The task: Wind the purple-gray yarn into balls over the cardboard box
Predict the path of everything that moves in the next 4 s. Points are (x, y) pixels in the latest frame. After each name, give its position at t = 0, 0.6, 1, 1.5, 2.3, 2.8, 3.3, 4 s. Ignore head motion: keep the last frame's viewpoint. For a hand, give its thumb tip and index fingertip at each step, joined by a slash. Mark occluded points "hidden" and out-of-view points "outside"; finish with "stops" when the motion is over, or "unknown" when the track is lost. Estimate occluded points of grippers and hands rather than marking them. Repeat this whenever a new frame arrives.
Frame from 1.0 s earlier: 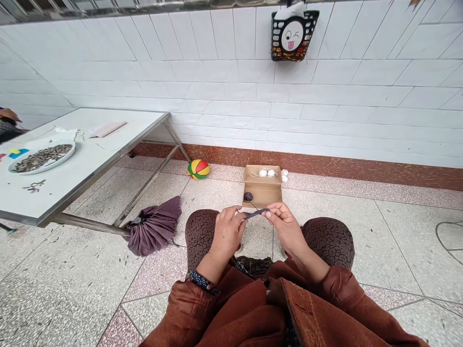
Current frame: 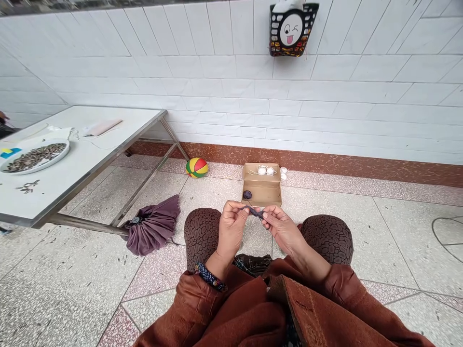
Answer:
small purple-gray yarn bundle: (255, 212) (258, 226) (258, 224) (259, 220) (263, 229) (253, 218) (256, 221) (256, 221)
left hand: (249, 208)/(243, 209) (261, 224)/(252, 201) (260, 220)/(256, 208) (261, 223)/(257, 217) (263, 230)/(258, 228) (252, 222)/(248, 221) (256, 227)/(250, 224) (255, 228)/(252, 224)
right hand: (263, 213)/(265, 213) (257, 229)/(250, 216) (258, 226)/(256, 223) (259, 222)/(258, 220) (262, 217)/(261, 222) (256, 233)/(255, 237) (256, 226)/(256, 233) (255, 231)/(256, 239)

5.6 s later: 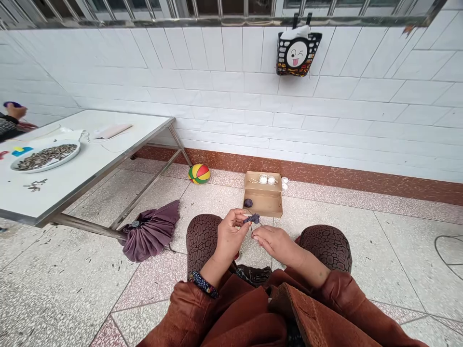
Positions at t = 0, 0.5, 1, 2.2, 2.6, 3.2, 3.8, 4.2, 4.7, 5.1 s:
small purple-gray yarn bundle: (253, 219) (260, 217) (272, 201) (266, 176) (252, 163) (271, 164) (271, 170) (265, 168) (272, 172) (273, 173)
left hand: (250, 223)/(246, 214) (258, 220)/(247, 200) (266, 201)/(262, 184) (264, 174)/(260, 163) (251, 165)/(244, 156) (267, 163)/(264, 156) (269, 167)/(269, 162) (264, 171)/(265, 161) (272, 171)/(271, 164) (273, 170)/(273, 164)
right hand: (255, 236)/(254, 242) (260, 214)/(259, 221) (267, 186)/(265, 192) (266, 164)/(263, 169) (254, 172)/(251, 175) (270, 172)/(267, 177) (272, 168)/(269, 172) (271, 169)/(266, 172) (275, 168)/(272, 172) (274, 167)/(272, 172)

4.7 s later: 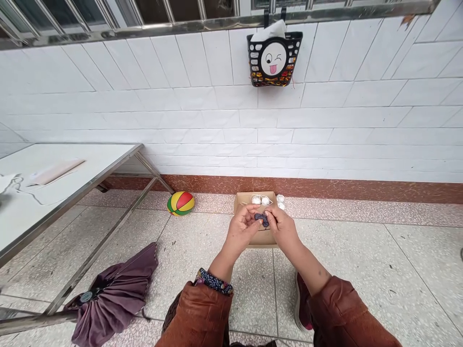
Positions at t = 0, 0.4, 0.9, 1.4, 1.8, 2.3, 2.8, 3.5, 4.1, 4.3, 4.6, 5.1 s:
small purple-gray yarn bundle: (263, 219) (264, 225) (252, 214) (257, 220) (249, 216) (249, 216) (256, 222) (255, 221) (262, 230) (258, 222) (250, 218) (257, 220)
left hand: (262, 220)/(259, 207) (263, 224)/(261, 211) (252, 217)/(252, 211) (257, 223)/(255, 219) (250, 219)/(248, 216) (251, 219)/(244, 213) (256, 226)/(249, 216) (253, 224)/(248, 219) (259, 232)/(254, 223) (253, 226)/(247, 218) (246, 222)/(244, 214) (254, 223)/(249, 213)
right hand: (267, 212)/(263, 217) (265, 212)/(263, 219) (257, 224)/(253, 226) (262, 213)/(259, 218) (257, 224)/(253, 226) (254, 225)/(250, 229) (257, 218)/(252, 221) (252, 223)/(247, 225) (256, 214)/(255, 219) (251, 224)/(250, 226) (254, 225)/(250, 226) (253, 226)/(250, 231)

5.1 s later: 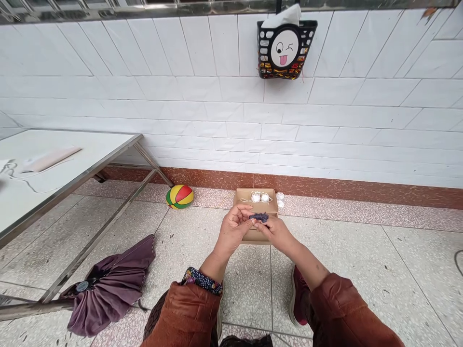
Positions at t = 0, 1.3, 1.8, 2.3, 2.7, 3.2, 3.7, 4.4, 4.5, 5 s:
small purple-gray yarn bundle: (260, 218) (266, 221) (255, 216) (252, 214) (261, 226) (264, 229) (260, 215) (260, 217) (260, 216) (260, 212)
left hand: (257, 220)/(251, 210) (264, 224)/(259, 209) (257, 221)/(253, 208) (252, 216)/(247, 205) (257, 226)/(255, 211) (260, 229)/(259, 214) (259, 220)/(255, 215) (262, 221)/(260, 215) stops
right hand: (255, 224)/(251, 228) (263, 219)/(260, 221) (262, 220)/(257, 221) (255, 224)/(250, 227) (259, 218)/(256, 223) (262, 216)/(259, 220) (260, 217)/(262, 224) stops

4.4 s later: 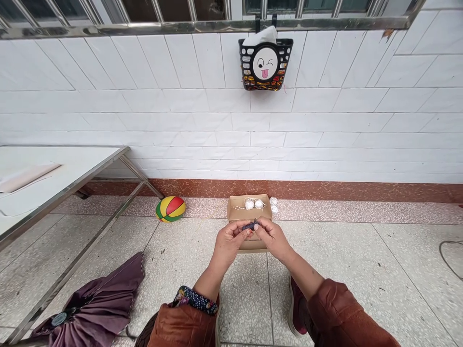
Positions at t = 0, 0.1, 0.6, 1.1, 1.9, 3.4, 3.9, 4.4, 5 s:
small purple-gray yarn bundle: (251, 226) (251, 225) (252, 220) (248, 222) (254, 229) (251, 219) (253, 227) (258, 231) (258, 234)

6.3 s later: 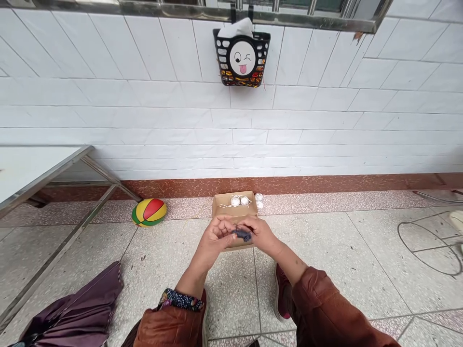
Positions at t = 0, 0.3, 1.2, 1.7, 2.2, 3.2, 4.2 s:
small purple-gray yarn bundle: (243, 234) (233, 227) (248, 241) (239, 231) (233, 223) (239, 237) (235, 233)
left hand: (237, 234)/(231, 219) (233, 229)/(226, 218) (242, 238)/(239, 222) (236, 232)/(232, 217) (230, 226)/(225, 213) (233, 238)/(235, 223) (234, 235)/(237, 229)

